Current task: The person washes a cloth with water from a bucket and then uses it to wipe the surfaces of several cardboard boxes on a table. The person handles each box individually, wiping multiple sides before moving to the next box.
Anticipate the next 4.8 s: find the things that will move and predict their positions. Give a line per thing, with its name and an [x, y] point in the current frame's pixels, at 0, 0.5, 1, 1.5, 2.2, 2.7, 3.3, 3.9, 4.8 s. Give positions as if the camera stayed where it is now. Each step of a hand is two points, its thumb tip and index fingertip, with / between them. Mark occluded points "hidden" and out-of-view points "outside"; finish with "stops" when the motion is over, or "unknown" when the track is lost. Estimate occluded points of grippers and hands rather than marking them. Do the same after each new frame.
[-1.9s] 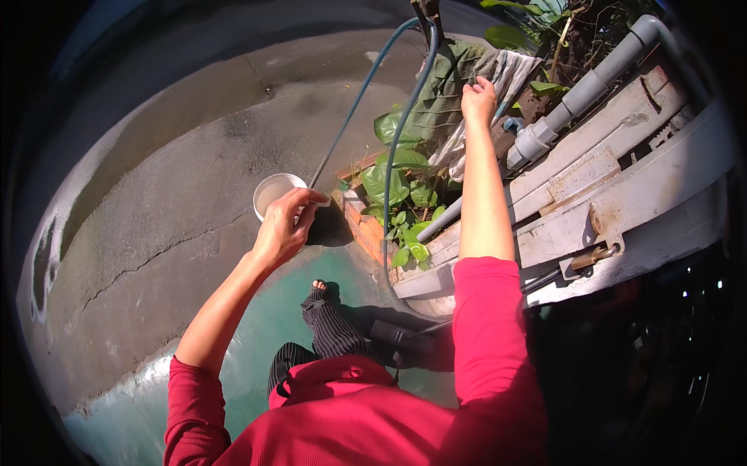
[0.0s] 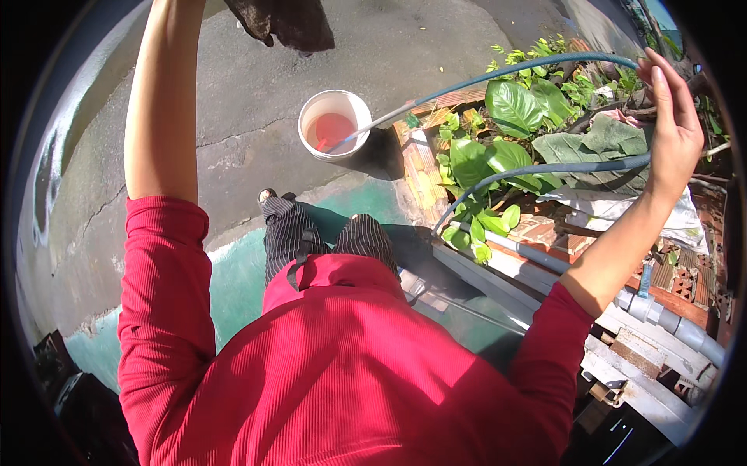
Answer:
grey cloth: [284, 21] [233, 114] [262, 136] [284, 105] [361, 61] [372, 67] [368, 59] [349, 24] [340, 18]
red plastic water dipper: [331, 132] [331, 132] [327, 132] [321, 114] [390, 38] [396, 30] [351, 95] [319, 77] [319, 77]
right hand: [656, 71]/[651, 51] [328, 160]/[335, 160] [331, 154]/[336, 155] [334, 150]/[336, 146] [388, 82]/[401, 76] [392, 71]/[405, 62] [334, 134]/[350, 131] [352, 18]/[359, 15] [363, 3]/[355, 4]

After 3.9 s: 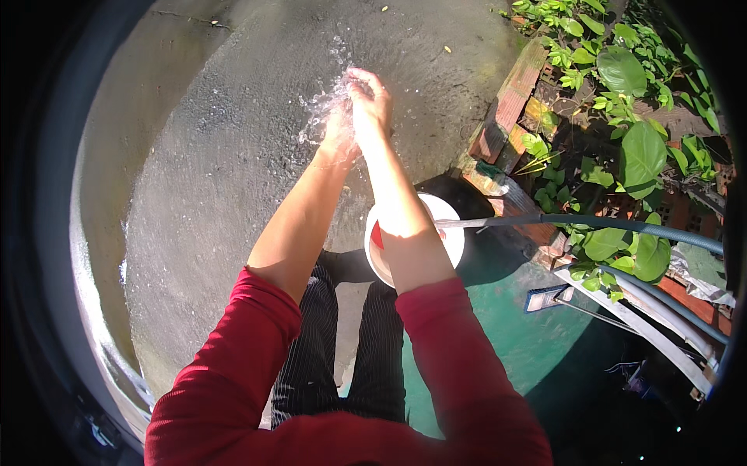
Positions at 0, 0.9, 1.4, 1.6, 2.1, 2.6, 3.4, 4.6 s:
grey cloth: [349, 99] [325, 99] [336, 136] [295, 146] [312, 177] [321, 174] [455, 130] [305, 109]
red plastic water dipper: [378, 235] [378, 235] [378, 235] [394, 226] [399, 234] [396, 224] [520, 137] [394, 236]
left hand: [353, 90]/[370, 92] [353, 87]/[349, 98] [297, 109]/[309, 128] [298, 138]/[288, 143] [293, 170]/[291, 170] [326, 175]/[322, 162] [458, 136]/[454, 122] [266, 114]/[292, 122]
right hand: [347, 86]/[353, 73] [353, 53]/[335, 61] [434, 189]/[431, 197] [426, 240]/[428, 230] [394, 258]/[401, 261] [401, 258]/[400, 254] [520, 217]/[533, 194] [308, 121]/[315, 73]

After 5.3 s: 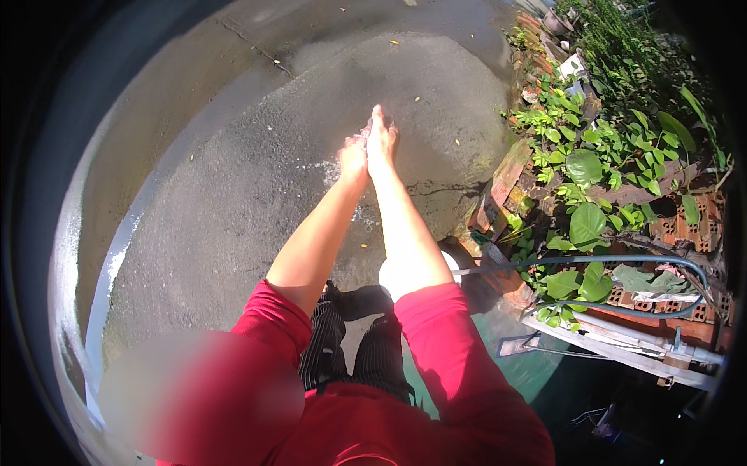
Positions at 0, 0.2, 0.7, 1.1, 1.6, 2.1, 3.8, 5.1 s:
grey cloth: [364, 136] [351, 148] [382, 136] [375, 153] [385, 178] [411, 335] [601, 429] [646, 367]
left hand: [361, 133]/[369, 133] [342, 143]/[353, 147] [353, 146]/[375, 155] [375, 148]/[395, 149] [381, 170]/[375, 186] [412, 343]/[398, 342] [602, 428]/[603, 426] [654, 360]/[651, 361]
right hand: [379, 107]/[374, 123] [364, 116]/[363, 126] [370, 121]/[386, 126] [385, 113]/[375, 136] [410, 146]/[397, 160] [423, 330]/[420, 329] [600, 433]/[599, 432] [641, 382]/[641, 382]

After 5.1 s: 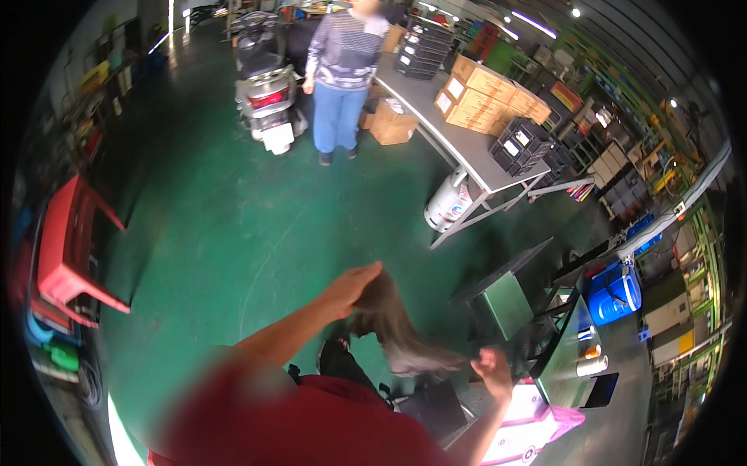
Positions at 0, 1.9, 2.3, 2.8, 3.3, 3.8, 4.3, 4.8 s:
grey cloth: [394, 330] [483, 81] [502, 83] [488, 77] [466, 68] [470, 68] [459, 62] [475, 64]
taped cardboard box with printed side: [484, 79] [473, 59] [474, 60] [471, 59] [474, 57] [469, 59] [469, 70] [469, 65]
left hand: [376, 268]/[385, 280] [458, 64]/[460, 63] [460, 64]/[461, 62] [458, 65]/[459, 62] [457, 64]/[458, 61] [457, 63]/[457, 60] [455, 72]/[460, 68] [456, 67]/[460, 65]
right hand: [467, 369]/[477, 351] [485, 83]/[484, 82] [502, 81]/[503, 79] [489, 79]/[486, 76] [474, 74]/[471, 69] [471, 72]/[469, 68] [463, 67]/[458, 63] [477, 67]/[474, 64]

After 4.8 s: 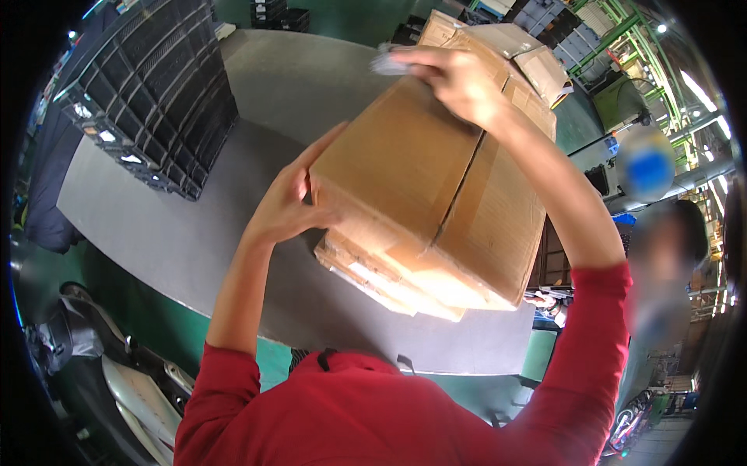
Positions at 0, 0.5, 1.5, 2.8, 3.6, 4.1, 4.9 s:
grey cloth: [393, 62] [462, 42] [528, 119] [520, 122] [529, 260] [561, 323] [594, 220]
taped cardboard box with printed side: [432, 192] [438, 171] [436, 174] [443, 173] [443, 185] [534, 267] [506, 293]
left hand: [343, 202]/[328, 119] [342, 182]/[351, 120] [336, 175]/[335, 121] [344, 160]/[353, 116] [344, 112]/[370, 124] [505, 304]/[498, 275] [378, 285]/[380, 264]
right hand: [411, 80]/[387, 62] [464, 59]/[457, 46] [540, 146]/[535, 126] [540, 144]/[532, 123] [543, 234]/[543, 217] [564, 304]/[558, 299] [597, 239]/[598, 234]

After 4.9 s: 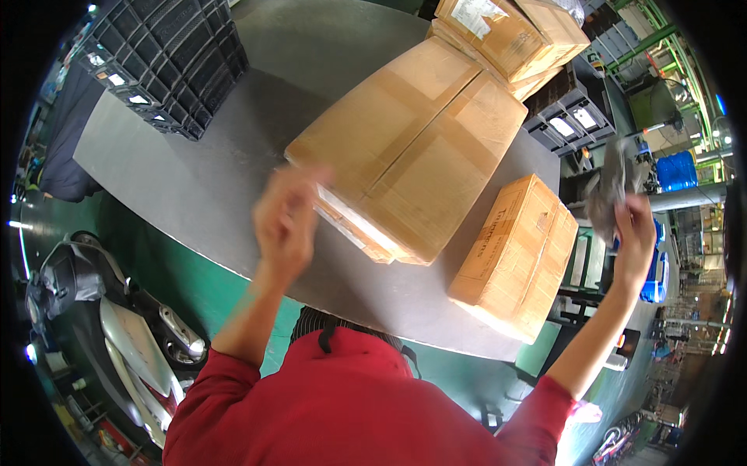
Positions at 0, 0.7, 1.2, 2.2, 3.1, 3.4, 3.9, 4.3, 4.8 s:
grey cloth: [614, 184] [444, 62] [465, 40] [309, 151] [485, 92] [434, 134] [467, 154] [504, 106] [457, 169]
creased cardboard box: [409, 151] [406, 169] [418, 163] [442, 174] [400, 164] [387, 155] [402, 153] [395, 162] [400, 167]
left hand: [330, 205]/[333, 180] [307, 156]/[311, 136] [312, 157]/[320, 133] [291, 162]/[309, 146] [370, 219]/[355, 165] [359, 217]/[343, 166] [359, 217]/[341, 168] [366, 215]/[349, 165] [354, 192]/[352, 164]
right hand: [617, 208]/[619, 203] [430, 72]/[434, 52] [454, 64]/[459, 54] [330, 185]/[306, 166] [488, 120]/[487, 102] [453, 167]/[445, 153] [461, 168]/[470, 144] [483, 134]/[496, 117] [447, 205]/[448, 183]

